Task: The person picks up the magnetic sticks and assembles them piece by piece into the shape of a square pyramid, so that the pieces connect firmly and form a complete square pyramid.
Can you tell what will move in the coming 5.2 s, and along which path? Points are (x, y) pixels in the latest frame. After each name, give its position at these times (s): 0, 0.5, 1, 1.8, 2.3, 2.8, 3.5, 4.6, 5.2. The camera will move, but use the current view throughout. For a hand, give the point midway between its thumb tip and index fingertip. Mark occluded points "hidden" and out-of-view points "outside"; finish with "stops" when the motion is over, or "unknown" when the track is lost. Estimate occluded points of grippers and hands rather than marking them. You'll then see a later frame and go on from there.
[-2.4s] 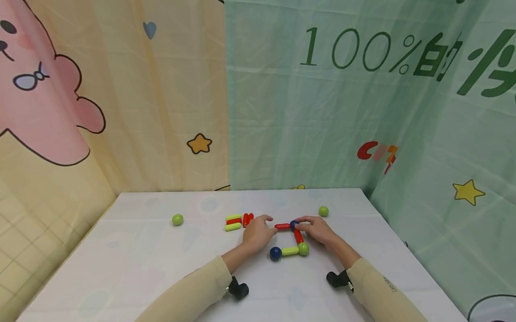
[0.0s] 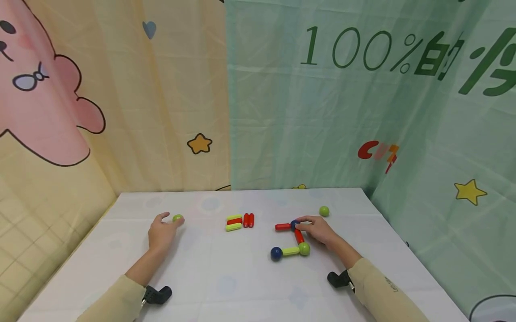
green magnetic ball: (177, 218) (178, 220) (180, 220) (191, 221) (206, 220) (225, 222) (250, 227) (270, 228) (271, 228)
left hand: (172, 217) (174, 220) (176, 221) (188, 223) (204, 222) (223, 224) (248, 228) (270, 230) (266, 225)

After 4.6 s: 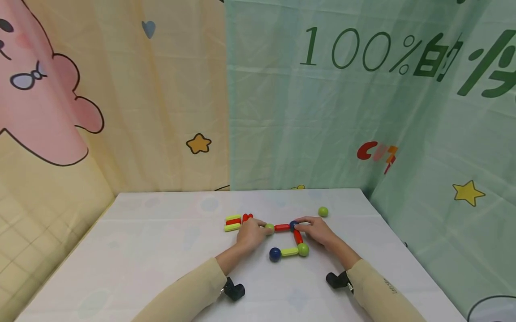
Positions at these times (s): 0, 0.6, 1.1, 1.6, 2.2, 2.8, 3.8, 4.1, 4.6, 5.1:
red magnetic stick: (251, 216) (251, 216) (250, 219) (255, 221) (261, 225) (261, 230) (268, 239) stops
left hand: (269, 230) (265, 225) (251, 221) (254, 224) (256, 232) (257, 236) (265, 243) stops

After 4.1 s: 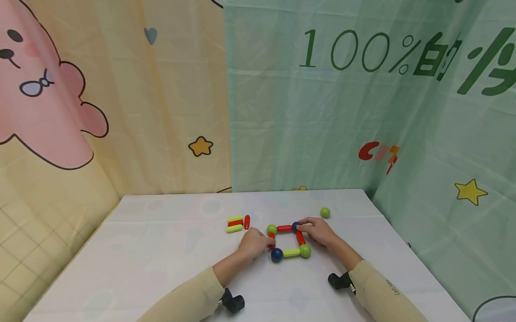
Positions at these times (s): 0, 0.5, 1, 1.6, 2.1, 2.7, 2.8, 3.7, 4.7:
lime green magnetic stick: (234, 229) (234, 229) (234, 229) (234, 229) (234, 228) (235, 228) (235, 228) (238, 232) (250, 234)
left hand: (270, 245) (272, 246) (270, 246) (262, 242) (251, 236) (236, 229) (235, 229) (235, 234) (249, 236)

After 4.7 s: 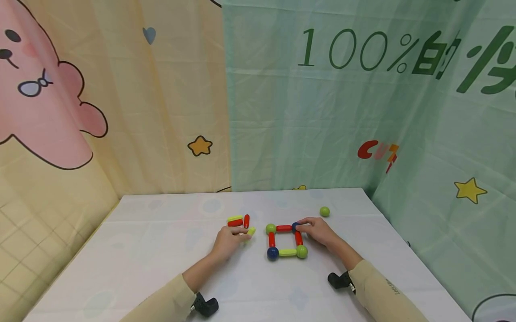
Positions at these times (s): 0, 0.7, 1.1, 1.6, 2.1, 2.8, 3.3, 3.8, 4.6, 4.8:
green magnetic ball: (270, 229) (270, 229) (270, 229) (270, 229) (270, 228) (277, 221) (286, 223) (290, 227) stops
red magnetic stick: (272, 240) (272, 240) (272, 240) (271, 239) (270, 238) (271, 230) (275, 227) stops
lime green magnetic stick: (249, 233) (263, 237) (272, 238) (274, 240) (274, 241) (264, 228) (266, 221) stops
left hand: (248, 236) (262, 239) (270, 240) (272, 241) (273, 250) (261, 237) (262, 228) (263, 225) (258, 225) (252, 221)
right hand: (295, 228) (295, 228) (295, 228) (295, 228) (294, 227) (300, 236) (301, 247) (299, 246) (289, 227) (289, 227)

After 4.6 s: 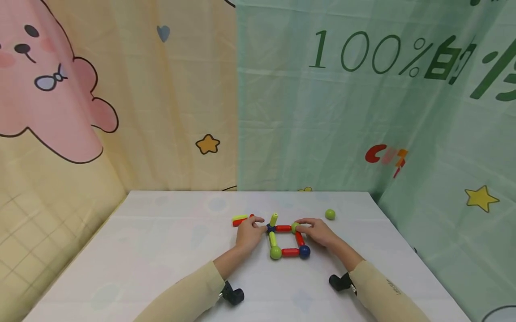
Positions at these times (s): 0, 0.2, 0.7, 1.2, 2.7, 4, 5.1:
red magnetic stick: (252, 217) (252, 217) (252, 219) (257, 221) (260, 223) (276, 239) (270, 233)
left hand: (264, 225) (258, 221) (252, 220) (255, 224) (258, 226) (274, 240) (268, 242)

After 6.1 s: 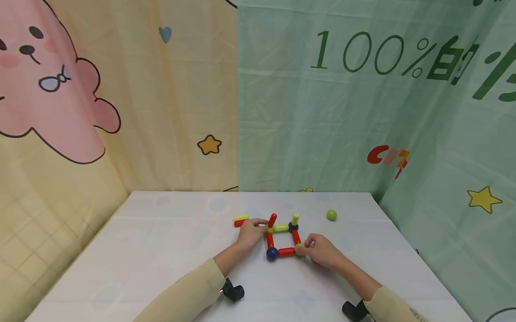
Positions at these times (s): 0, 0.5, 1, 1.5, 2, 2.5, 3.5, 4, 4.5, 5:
red magnetic stick: (239, 224) (239, 224) (239, 224) (241, 223) (243, 222) (243, 222) (246, 223) (249, 224) (256, 229) (262, 233)
left hand: (266, 227) (267, 227) (267, 227) (258, 226) (243, 223) (242, 224) (245, 225) (247, 225) (254, 230) (261, 233)
right hand: (299, 251) (296, 227) stops

